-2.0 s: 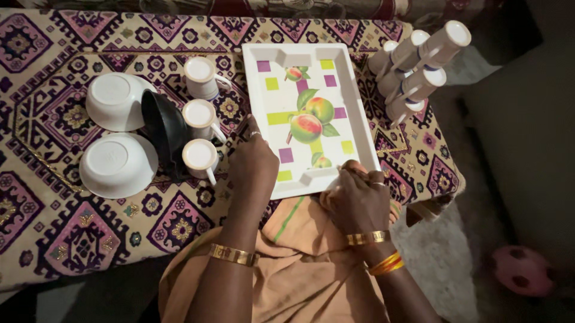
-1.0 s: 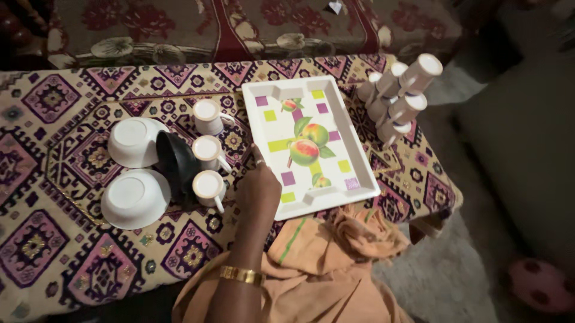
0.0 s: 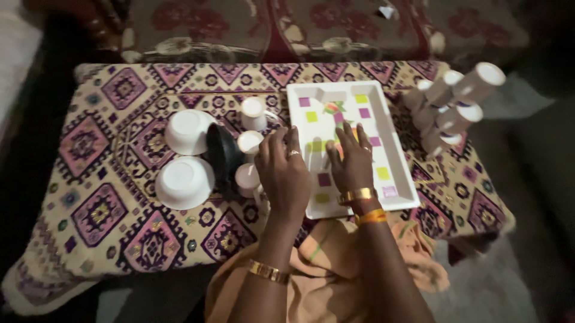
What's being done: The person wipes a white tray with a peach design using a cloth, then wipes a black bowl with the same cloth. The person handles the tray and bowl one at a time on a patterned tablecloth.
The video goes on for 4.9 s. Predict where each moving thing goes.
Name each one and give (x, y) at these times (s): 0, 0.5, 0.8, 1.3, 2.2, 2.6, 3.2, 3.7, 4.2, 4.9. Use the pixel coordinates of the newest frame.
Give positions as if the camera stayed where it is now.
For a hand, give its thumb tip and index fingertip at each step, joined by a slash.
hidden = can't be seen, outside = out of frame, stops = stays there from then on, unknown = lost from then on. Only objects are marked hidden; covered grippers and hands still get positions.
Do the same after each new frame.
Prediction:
black bowl: (223, 157) (227, 142) (245, 115) (341, 155) (311, 136) (322, 143) (332, 155) (322, 144) (322, 156) (336, 158)
peach cloth with green stripe: (368, 247) (368, 247) (368, 247) (368, 247) (368, 247) (372, 222) (370, 161) (370, 169) (369, 161) (352, 173)
left hand: (293, 150)/(291, 129) (240, 151)/(212, 133) (266, 141)/(264, 130) (326, 154)/(313, 143) (309, 143)/(319, 139) (305, 148)/(323, 143) (342, 166)/(347, 154) (329, 159)/(333, 151) (331, 162)/(336, 154) (339, 169)/(344, 161)
right hand: (331, 148)/(338, 130) (325, 153)/(325, 143) (337, 141)/(331, 136) (355, 142)/(355, 135) (360, 179)/(366, 175) (382, 202)/(379, 195) (355, 148)/(355, 136) (336, 165)/(339, 150) (338, 156)/(338, 143) (351, 142)/(351, 129)

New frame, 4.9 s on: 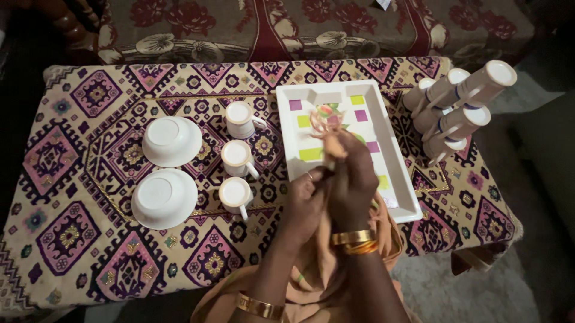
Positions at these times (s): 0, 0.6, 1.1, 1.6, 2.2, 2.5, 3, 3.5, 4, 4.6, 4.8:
black bowl: (329, 167) (332, 176) (343, 171) (342, 167) (336, 157) (352, 169) (350, 165) (349, 163) (340, 153) (321, 157) (296, 161)
peach cloth with green stripe: (340, 211) (337, 213) (349, 212) (352, 213) (352, 209) (364, 214) (360, 215) (361, 215) (353, 199) (337, 200) (348, 205)
left hand: (331, 181)/(337, 172) (334, 187)/(339, 179) (341, 191)/(346, 180) (345, 197)/(351, 184) (344, 192)/(356, 168) (352, 199)/(360, 186) (352, 194)/(358, 182) (357, 192)/(361, 177) (332, 165)/(308, 139) (312, 161)/(318, 135) (293, 156)/(303, 134)
right hand: (344, 154)/(344, 138) (350, 150)/(340, 133) (353, 150)/(346, 137) (361, 154)/(352, 147) (372, 164)/(365, 151) (373, 153)/(366, 140) (368, 162)/(370, 145) (367, 169)/(378, 147) (377, 156)/(378, 144) (349, 165)/(357, 144) (310, 185)/(306, 164)

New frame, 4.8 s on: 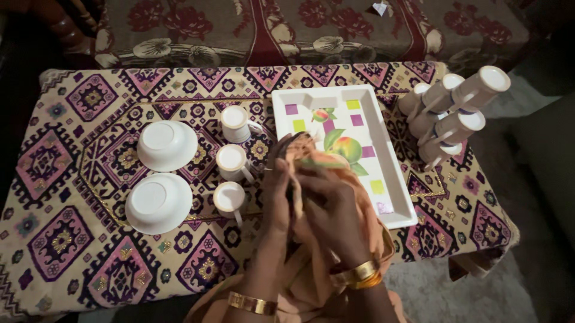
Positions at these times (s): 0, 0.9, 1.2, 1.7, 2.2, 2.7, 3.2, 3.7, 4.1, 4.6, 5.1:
black bowl: (289, 166) (293, 168) (285, 164) (279, 163) (305, 171) (302, 172) (304, 181) (290, 171) (288, 166) (301, 157) (300, 159)
peach cloth with green stripe: (337, 211) (325, 235) (329, 224) (334, 214) (338, 231) (340, 231) (344, 237) (359, 231) (340, 251) (329, 247) (330, 246)
left hand: (286, 161)/(297, 139) (311, 171)/(298, 145) (296, 165)/(297, 143) (284, 163)/(294, 143) (298, 169)/(306, 152) (283, 164)/(298, 148) (280, 154)/(289, 139) (292, 167)/(268, 134) (285, 174)/(265, 133) (300, 189)/(293, 163) (306, 182)/(300, 165)
right hand: (304, 190)/(299, 168) (325, 189)/(305, 184) (311, 189)/(304, 164) (296, 197)/(292, 180) (300, 200)/(305, 197) (298, 211)/(302, 212) (379, 189)/(363, 185) (394, 178)/(372, 185) (339, 192)/(335, 198) (339, 178)/(339, 176) (340, 177)/(340, 177)

